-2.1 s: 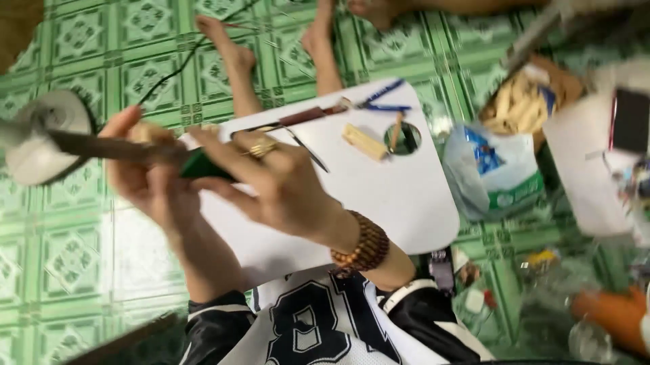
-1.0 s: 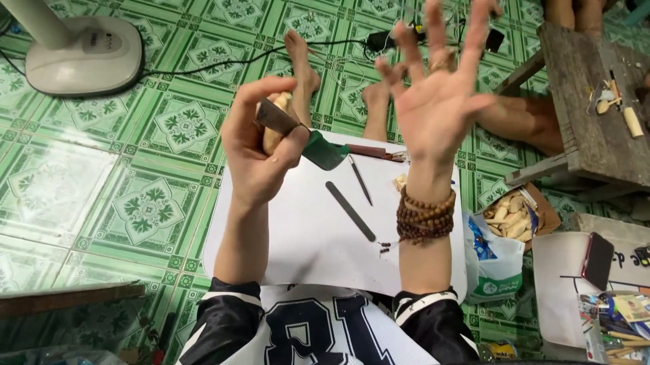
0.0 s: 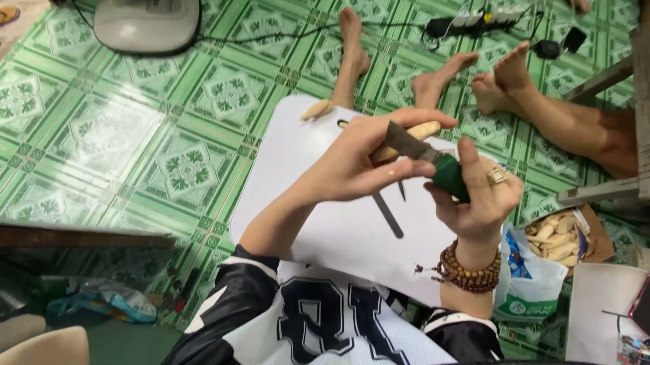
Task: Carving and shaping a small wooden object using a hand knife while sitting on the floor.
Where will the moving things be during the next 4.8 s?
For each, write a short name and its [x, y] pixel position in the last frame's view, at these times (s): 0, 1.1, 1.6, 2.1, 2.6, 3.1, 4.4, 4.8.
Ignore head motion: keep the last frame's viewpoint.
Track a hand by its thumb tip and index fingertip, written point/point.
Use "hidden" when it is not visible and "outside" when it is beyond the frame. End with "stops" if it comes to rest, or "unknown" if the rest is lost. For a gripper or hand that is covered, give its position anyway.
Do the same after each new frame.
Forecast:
green-handled utility knife: [434, 158] [471, 145] [450, 143] [442, 142] [503, 129] [476, 136] [458, 127] [445, 131]
small pale wooden carving: [408, 139] [432, 109] [436, 116] [436, 115] [418, 117] [415, 123] [438, 106] [448, 96]
left hand: [430, 163]/[446, 113] [434, 139]/[459, 89] [438, 149]/[457, 104] [440, 153]/[454, 92] [431, 132]/[446, 90] [435, 141]/[432, 103] [425, 126]/[446, 104] [436, 130]/[459, 77]
right hand: [421, 185]/[459, 131] [467, 176]/[486, 134] [446, 160]/[479, 134] [439, 163]/[469, 135] [485, 155]/[523, 120] [466, 159]/[496, 128] [452, 152]/[470, 131] [440, 154]/[467, 129]

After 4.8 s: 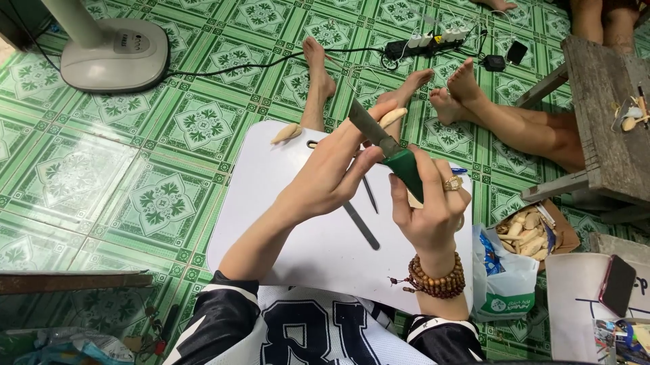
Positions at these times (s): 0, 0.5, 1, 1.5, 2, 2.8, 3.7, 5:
green-handled utility knife: [392, 151] [390, 156] [391, 155] [393, 158] [399, 155] [400, 157] [393, 153] [419, 131]
small pale wooden carving: [387, 121] [382, 124] [382, 123] [381, 125] [381, 130] [383, 129] [379, 126] [356, 132]
left hand: [382, 151]/[393, 104] [381, 154]/[388, 111] [382, 153]/[389, 112] [384, 158]/[387, 111] [389, 157]/[385, 129] [385, 159]/[390, 116] [384, 159]/[388, 109] [382, 147]/[375, 122]
right hand: [391, 171]/[410, 147] [392, 173]/[412, 148] [392, 170]/[413, 147] [392, 174]/[410, 149] [396, 172]/[418, 147] [395, 176]/[414, 147] [392, 172]/[412, 145] [412, 155]/[436, 127]

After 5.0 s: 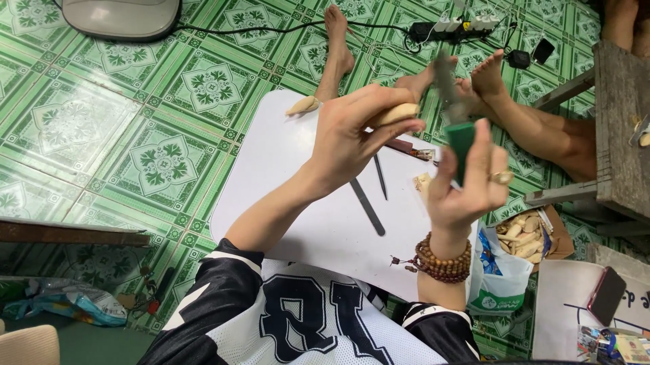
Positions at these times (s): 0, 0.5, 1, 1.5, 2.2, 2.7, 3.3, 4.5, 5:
green-handled utility knife: [457, 121] [470, 133] [378, 314] [336, 213] [418, 149] [421, 151] [428, 150] [454, 142] [433, 149]
small pale wooden carving: [394, 114] [396, 109] [382, 106] [400, 101] [418, 120] [417, 124] [419, 125] [399, 140] [425, 120]
left hand: [420, 132]/[416, 105] [412, 120]/[411, 87] [402, 113]/[394, 92] [404, 130]/[420, 75] [420, 160]/[437, 98] [419, 160]/[438, 99] [426, 162]/[436, 114] [429, 165]/[432, 131] [428, 160]/[440, 109]
right hand: [446, 145]/[476, 118] [468, 159]/[508, 150] [398, 334]/[435, 278] [363, 219]/[366, 210] [419, 164]/[440, 140] [420, 166]/[442, 141] [422, 168]/[445, 143] [441, 156]/[473, 134] [429, 165]/[452, 140]

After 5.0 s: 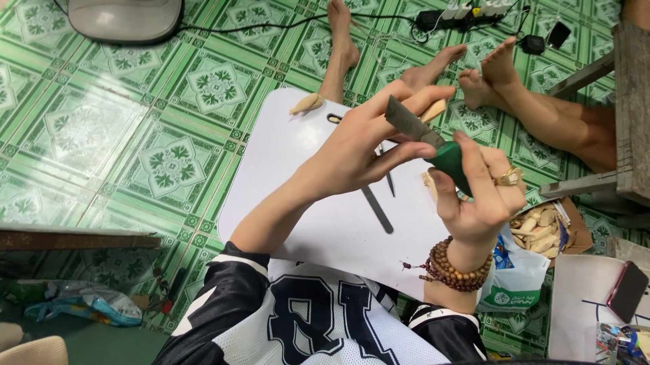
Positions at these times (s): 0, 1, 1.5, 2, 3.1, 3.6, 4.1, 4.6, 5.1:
small pale wooden carving: [428, 114] [399, 112] [418, 114] [426, 112] [430, 112] [424, 111] stops
left hand: [432, 156]/[443, 102] [415, 118]/[438, 87] [410, 144]/[438, 84] [418, 153]/[434, 120] [421, 141]/[439, 103] [421, 146]/[438, 103] [420, 145]/[436, 109] [428, 140]/[448, 94] [424, 138]/[444, 97]
right hand: [432, 160]/[457, 134] [444, 156]/[462, 126] [428, 164]/[449, 134] [428, 158]/[455, 132] [440, 152]/[470, 129] [436, 153]/[463, 130] stops

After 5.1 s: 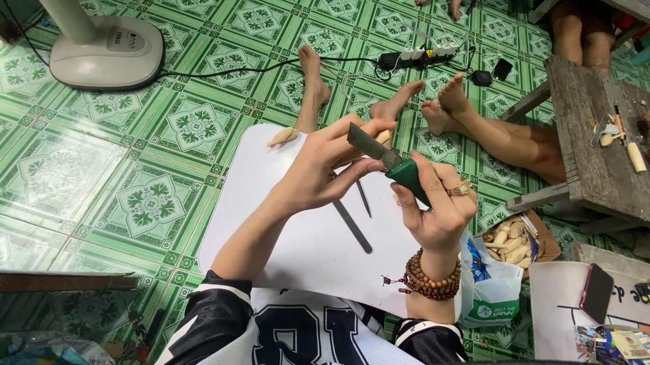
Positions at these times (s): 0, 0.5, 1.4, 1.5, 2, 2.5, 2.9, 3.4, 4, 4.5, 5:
green-handled utility knife: [392, 163] [392, 163] [467, 129] [464, 128] [454, 130] [444, 138] [443, 138] [428, 160] [396, 164] [425, 166] [394, 174]
small pale wooden carving: [379, 139] [379, 139] [353, 142] [352, 139] [353, 135] [354, 138] [353, 140] [352, 137] [370, 144] [358, 151] [381, 150]
left hand: [381, 161]/[393, 125] [384, 162]/[395, 127] [371, 142]/[379, 122] [367, 142]/[379, 119] [363, 143]/[375, 110] [370, 145]/[381, 116] [370, 146]/[381, 119] [361, 143]/[376, 118] [375, 165]/[389, 133] [371, 161]/[381, 129] [379, 181]/[393, 128]
right hand: [391, 180]/[412, 151] [390, 181]/[410, 153] [488, 139]/[448, 125] [483, 138]/[444, 126] [463, 140]/[432, 140] [449, 150]/[424, 146] [450, 148]/[418, 143] [432, 175]/[414, 152] [390, 176]/[411, 149] [414, 181]/[423, 144] [385, 189]/[404, 158]

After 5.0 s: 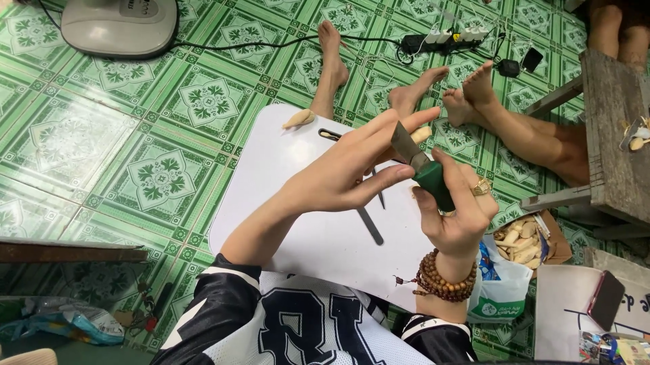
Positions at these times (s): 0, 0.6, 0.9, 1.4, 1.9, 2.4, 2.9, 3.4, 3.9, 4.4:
green-handled utility knife: [421, 164] [474, 143] [450, 151] [425, 163] [463, 156] [432, 161] [484, 139] [441, 159] [428, 159] [423, 160]
small pale wooden carving: [413, 138] [401, 141] [395, 130] [409, 132] [400, 130] [418, 129] [415, 153] [404, 128] [415, 129] [413, 129]
left hand: [408, 170]/[430, 115] [418, 159]/[431, 123] [408, 155]/[423, 97] [412, 167]/[429, 110] [403, 145]/[423, 108] [417, 166]/[431, 103] [421, 163]/[430, 137] [413, 146]/[425, 104] [417, 163]/[426, 130] [414, 162]/[422, 129]
right hand: [411, 179]/[433, 148] [457, 162]/[484, 136] [433, 171]/[460, 140] [416, 177]/[441, 144] [463, 176]/[464, 137] [425, 177]/[443, 150] [465, 159]/[497, 130] [432, 178]/[440, 148] [420, 171]/[443, 143] [415, 173]/[439, 147]

